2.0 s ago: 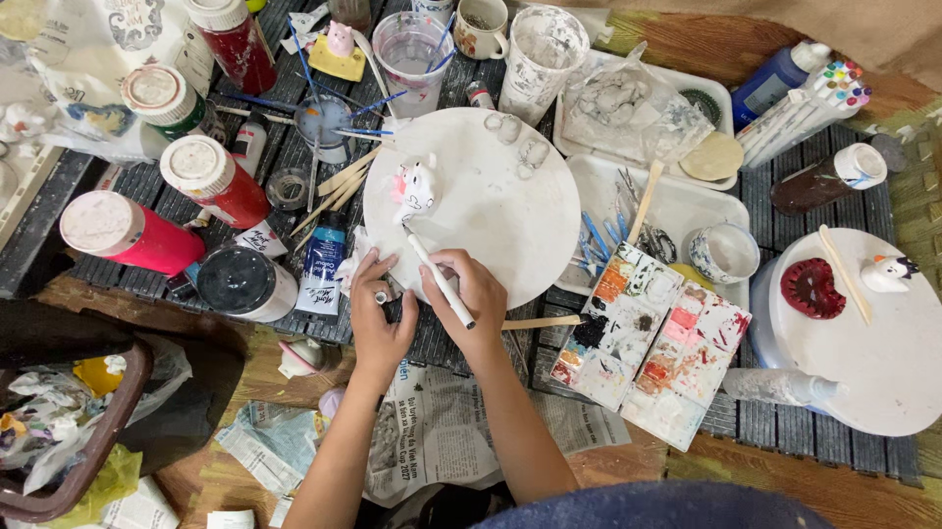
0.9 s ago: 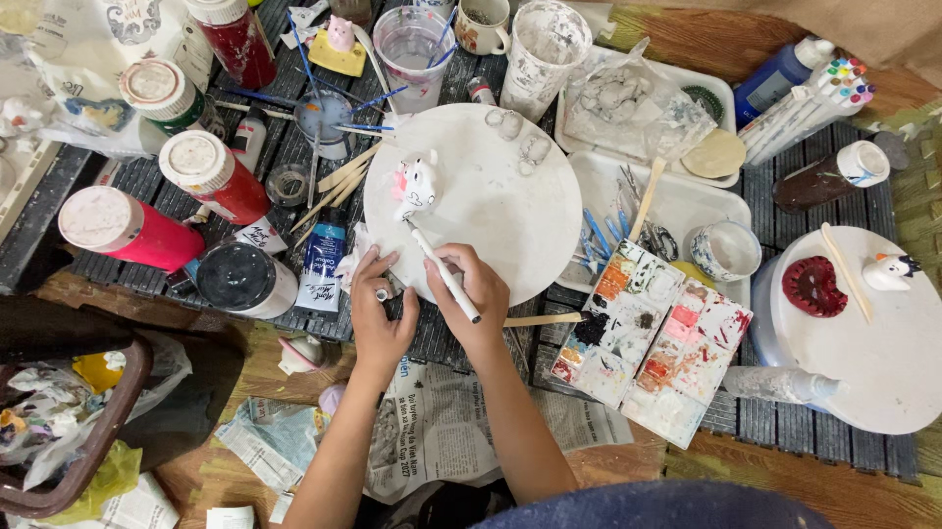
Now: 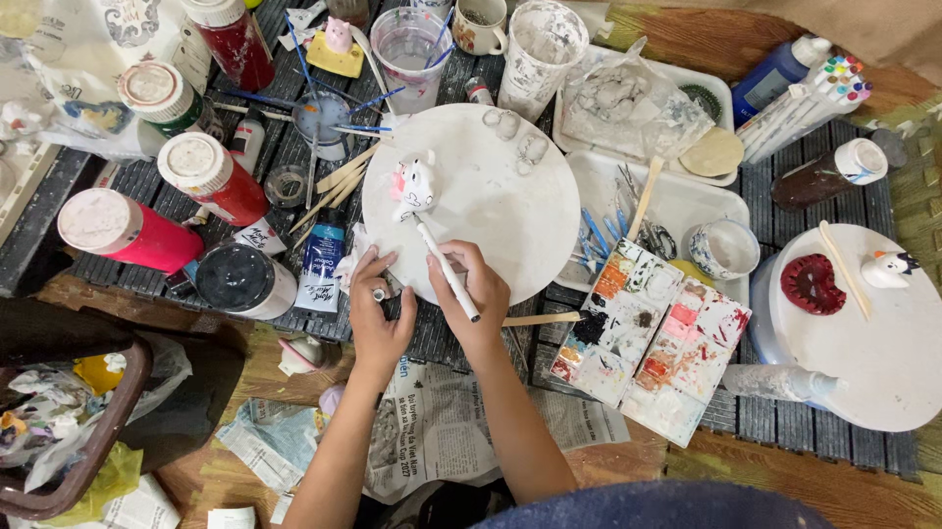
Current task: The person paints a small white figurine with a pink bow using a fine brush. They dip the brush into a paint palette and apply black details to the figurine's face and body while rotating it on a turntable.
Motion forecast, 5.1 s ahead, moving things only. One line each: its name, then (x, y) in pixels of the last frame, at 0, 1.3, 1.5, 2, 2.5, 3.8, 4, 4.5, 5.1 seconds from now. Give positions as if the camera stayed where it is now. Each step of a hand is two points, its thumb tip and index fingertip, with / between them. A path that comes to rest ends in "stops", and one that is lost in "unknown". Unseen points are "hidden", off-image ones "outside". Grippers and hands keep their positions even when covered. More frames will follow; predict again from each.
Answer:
white fine-tip brush pen: (446, 269) (533, 304) (529, 309) (543, 302) (521, 203) (516, 193) (515, 195) (515, 197) (513, 189)
round white turntable with gray smudges: (471, 204) (476, 213) (475, 212) (479, 221) (477, 216) stops
white figurine with pink bow: (414, 185) (427, 171) (431, 161) (476, 151) (459, 148) (448, 151) stops
small pen cap: (380, 292) (404, 318) (453, 338) (432, 328) (456, 334) (416, 287) (414, 284) (399, 279) (399, 279)
left hand: (408, 286)/(388, 289) (422, 304)/(413, 289) (463, 330)/(451, 337) (450, 322)/(438, 322) (474, 329)/(460, 324) (442, 286)/(422, 275) (440, 286)/(424, 266) (417, 274)/(404, 276) (420, 273)/(404, 278)
right hand: (430, 260)/(445, 248) (518, 292)/(526, 276) (514, 296)/(523, 280) (528, 295)/(536, 289) (515, 179)/(503, 171) (511, 161)/(501, 170) (511, 161)/(499, 175) (510, 160)/(502, 161) (506, 156)/(499, 157)

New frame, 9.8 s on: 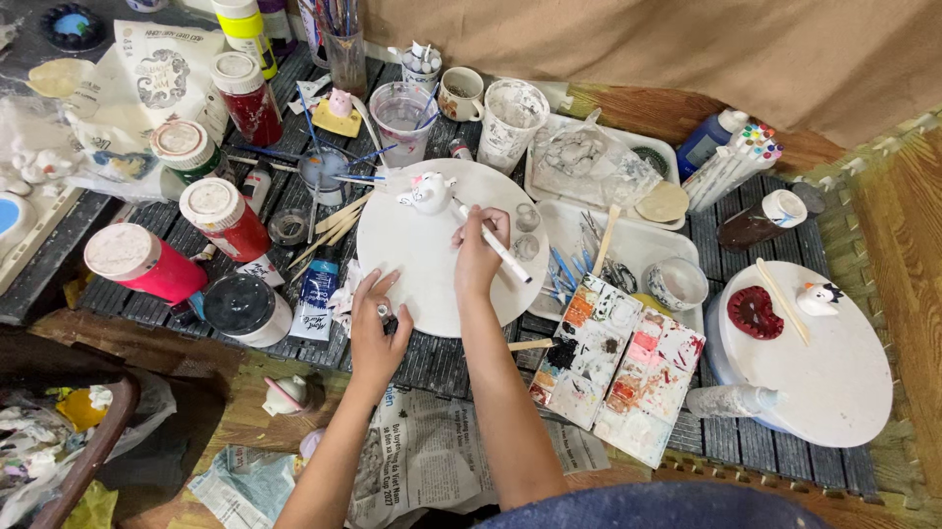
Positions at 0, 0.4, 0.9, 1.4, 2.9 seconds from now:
white fine-tip brush pen: (492, 240) (483, 240) (466, 240) (466, 241) (475, 243)
right hand: (475, 208)/(476, 219) (467, 209)/(464, 218) (450, 212)/(445, 220) (449, 212)/(444, 218) (460, 213)/(453, 216)

